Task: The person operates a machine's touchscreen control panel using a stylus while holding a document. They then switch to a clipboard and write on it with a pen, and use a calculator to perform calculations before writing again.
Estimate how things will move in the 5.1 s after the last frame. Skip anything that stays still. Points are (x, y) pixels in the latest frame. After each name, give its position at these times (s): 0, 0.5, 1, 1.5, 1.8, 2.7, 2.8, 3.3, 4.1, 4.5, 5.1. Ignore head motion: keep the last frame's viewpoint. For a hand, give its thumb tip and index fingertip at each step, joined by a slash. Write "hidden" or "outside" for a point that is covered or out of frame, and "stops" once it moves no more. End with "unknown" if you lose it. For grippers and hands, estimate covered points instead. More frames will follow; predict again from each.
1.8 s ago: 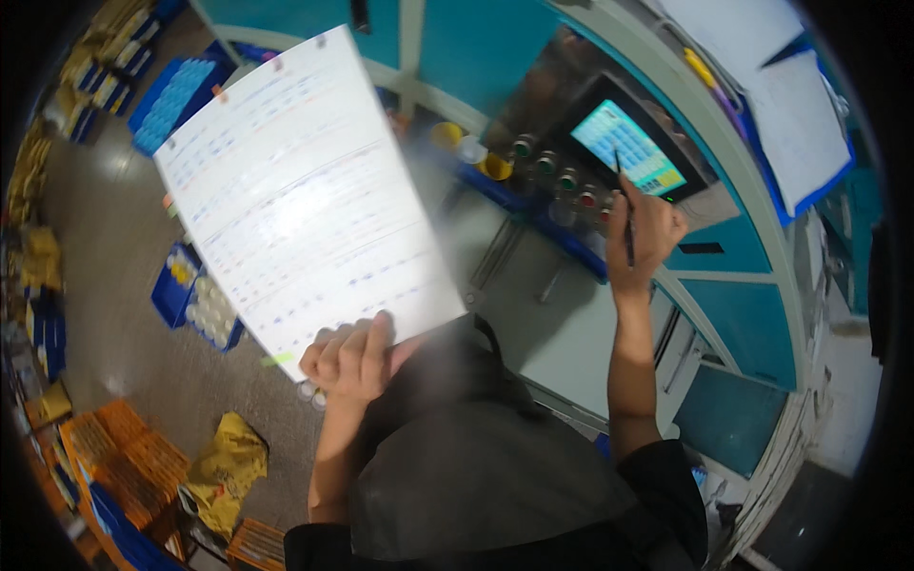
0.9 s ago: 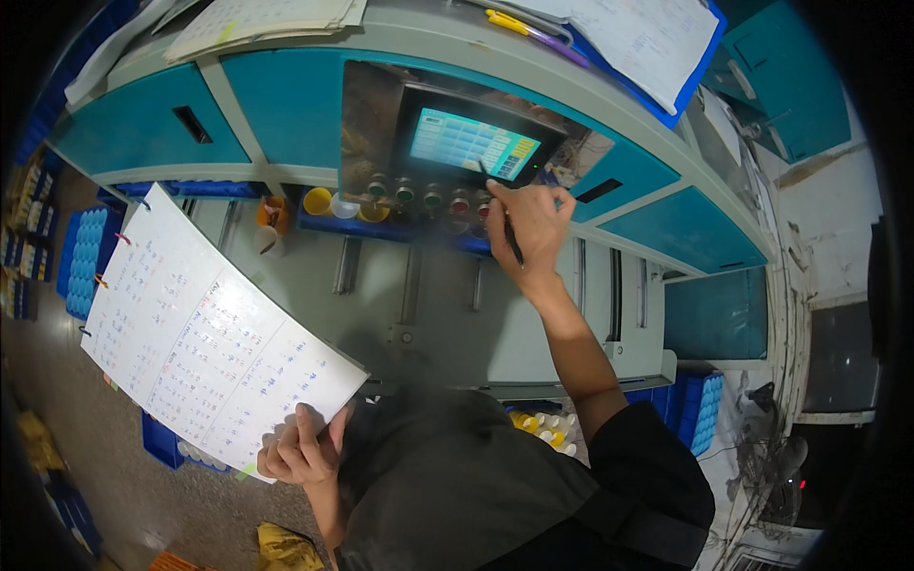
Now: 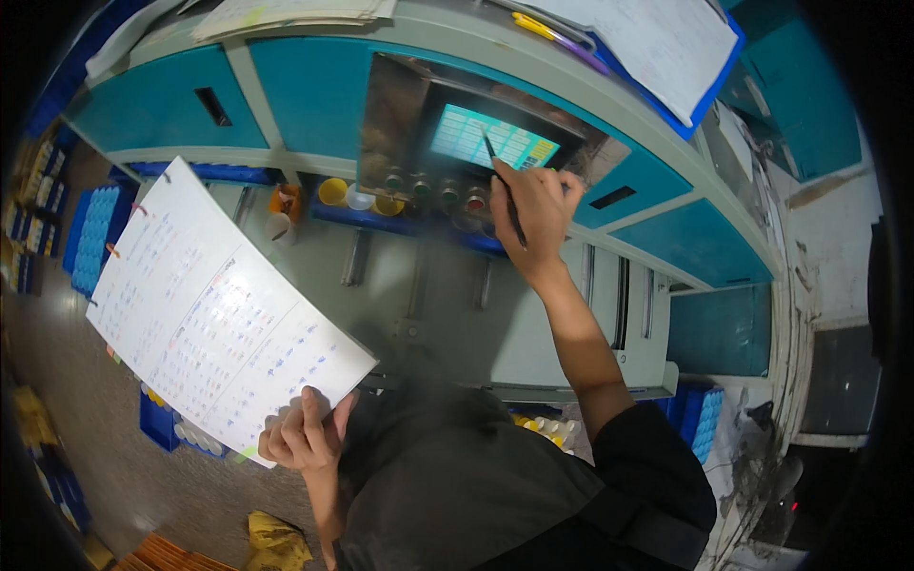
black stylus: (506, 193) (530, 212) (520, 212) (519, 220) (522, 213) (536, 209) (538, 211) (539, 215) (546, 219) (543, 225) (535, 214)
right hand: (502, 186)/(500, 167) (522, 203)/(518, 185) (517, 204)/(517, 185) (514, 205)/(513, 189) (521, 207)/(520, 190) (527, 198)/(526, 181) (530, 199)/(527, 183) (533, 205)/(530, 188) (543, 209)/(541, 193) (541, 215)/(539, 198) (528, 203)/(525, 187)

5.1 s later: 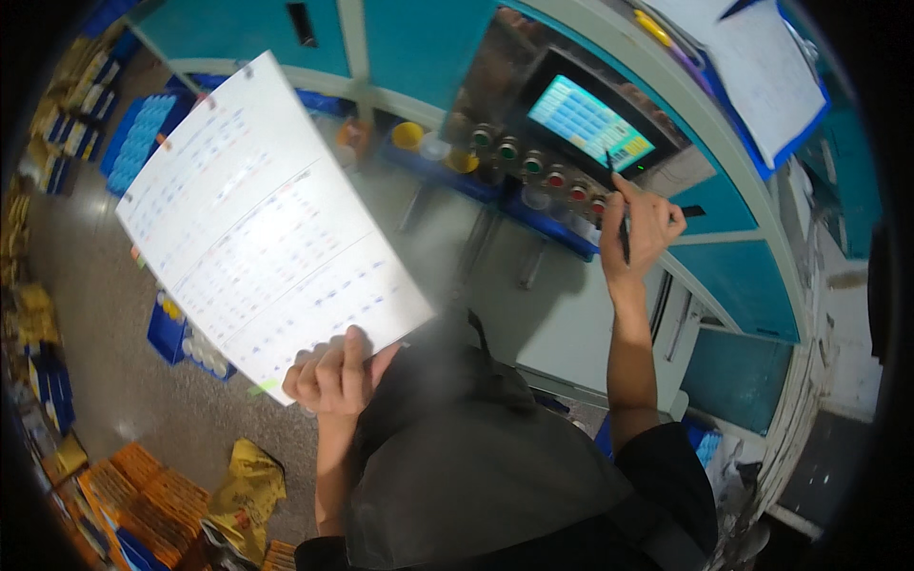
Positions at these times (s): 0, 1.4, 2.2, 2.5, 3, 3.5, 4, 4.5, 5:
black stylus: (618, 207) (580, 192) (590, 170) (582, 172) (578, 180) (586, 184) (599, 196) (599, 182) (596, 201)
right hand: (615, 194)/(616, 178) (578, 177)/(579, 159) (588, 167)/(590, 147) (578, 160)/(581, 141) (575, 170)/(575, 152) (583, 173)/(586, 153) (593, 183)/(594, 164) (595, 171)/(597, 151) (593, 193)/(596, 174)

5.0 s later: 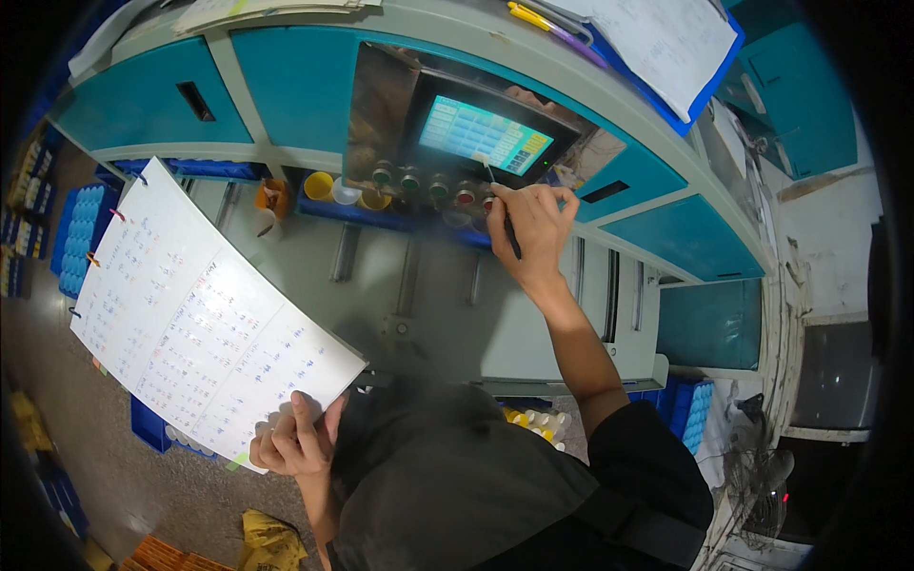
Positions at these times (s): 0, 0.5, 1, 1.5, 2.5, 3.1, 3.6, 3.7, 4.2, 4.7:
black stylus: (503, 211) (486, 192) (492, 187) (496, 185) (481, 201) (488, 195) (491, 186) (492, 192) stops
right hand: (498, 203)/(496, 184) (478, 184)/(477, 165) (488, 182)/(487, 165) (493, 179)/(489, 161) (474, 196)/(469, 174) (483, 189)/(479, 167) (485, 180)/(486, 163) (486, 182)/(486, 166) stops

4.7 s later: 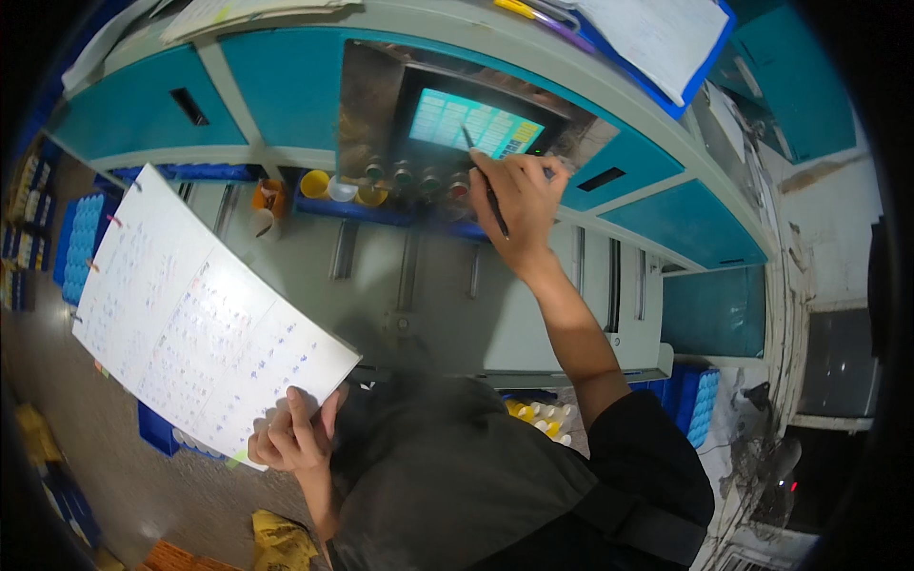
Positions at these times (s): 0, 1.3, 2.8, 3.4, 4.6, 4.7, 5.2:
black stylus: (486, 183) (495, 194) (478, 195) (520, 195) (470, 200) (472, 198) (507, 194)
right hand: (481, 177)/(477, 156) (493, 188)/(488, 166) (474, 189)/(472, 168) (515, 182)/(514, 161) (464, 196)/(464, 175) (467, 194)/(467, 173) (502, 183)/(504, 162)

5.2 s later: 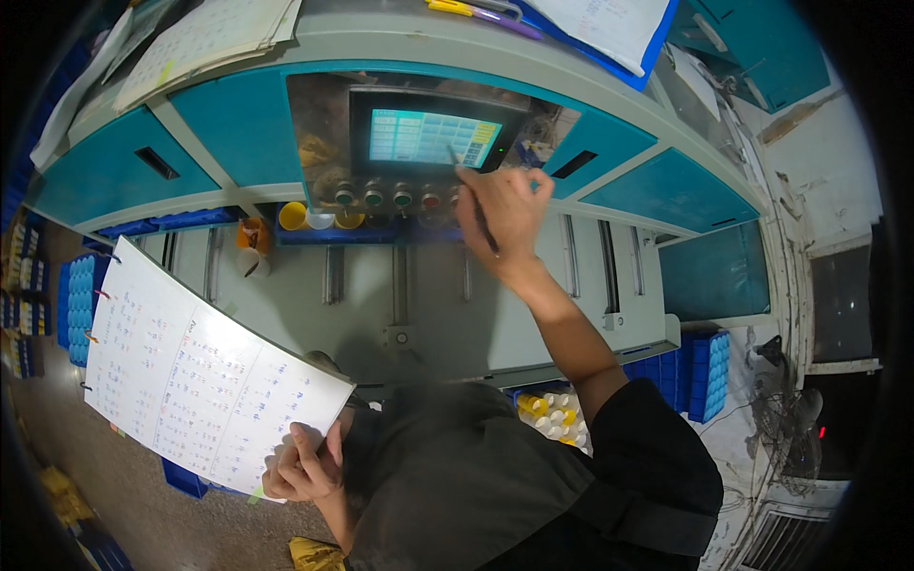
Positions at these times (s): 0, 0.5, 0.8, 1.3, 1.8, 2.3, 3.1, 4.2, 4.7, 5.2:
black stylus: (474, 201) (477, 203) (483, 206) (468, 200) (479, 204) (486, 207) (486, 209) (502, 210) (468, 211) (509, 210)
left hand: (333, 421)/(290, 426) (333, 420)/(290, 425) (333, 420)/(290, 424) (337, 419)/(294, 424) (350, 412)/(308, 410) (341, 419)/(301, 414) stops
right hand: (468, 190)/(465, 170) (471, 193)/(467, 172) (478, 194)/(470, 175) (465, 192)/(455, 170) (469, 196)/(462, 179) (479, 201)/(473, 179) (477, 201)/(474, 180) (495, 200)/(492, 182) (465, 202)/(457, 182) (504, 197)/(500, 179)

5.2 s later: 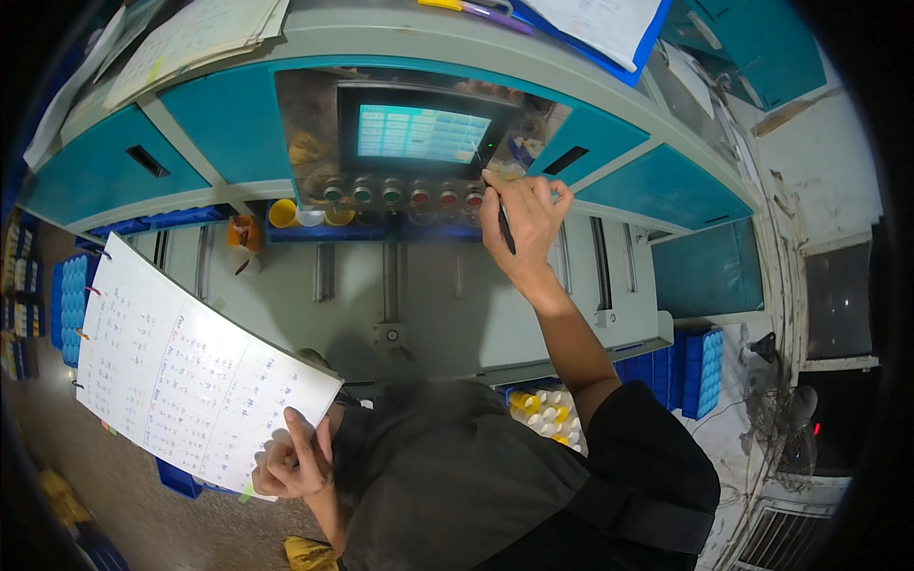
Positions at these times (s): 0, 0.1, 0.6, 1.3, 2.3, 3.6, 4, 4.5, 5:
black stylus: (497, 206) (495, 205) (488, 194) (464, 211) (488, 188) (457, 202) (427, 192) (437, 207) (457, 202)
right hand: (492, 192)/(488, 174) (491, 193)/(487, 174) (483, 190)/(480, 170) (458, 200)/(451, 179) (481, 184)/(481, 162) (449, 198)/(440, 177) (421, 185)/(413, 165) (432, 201)/(425, 182) (449, 192)/(443, 173)

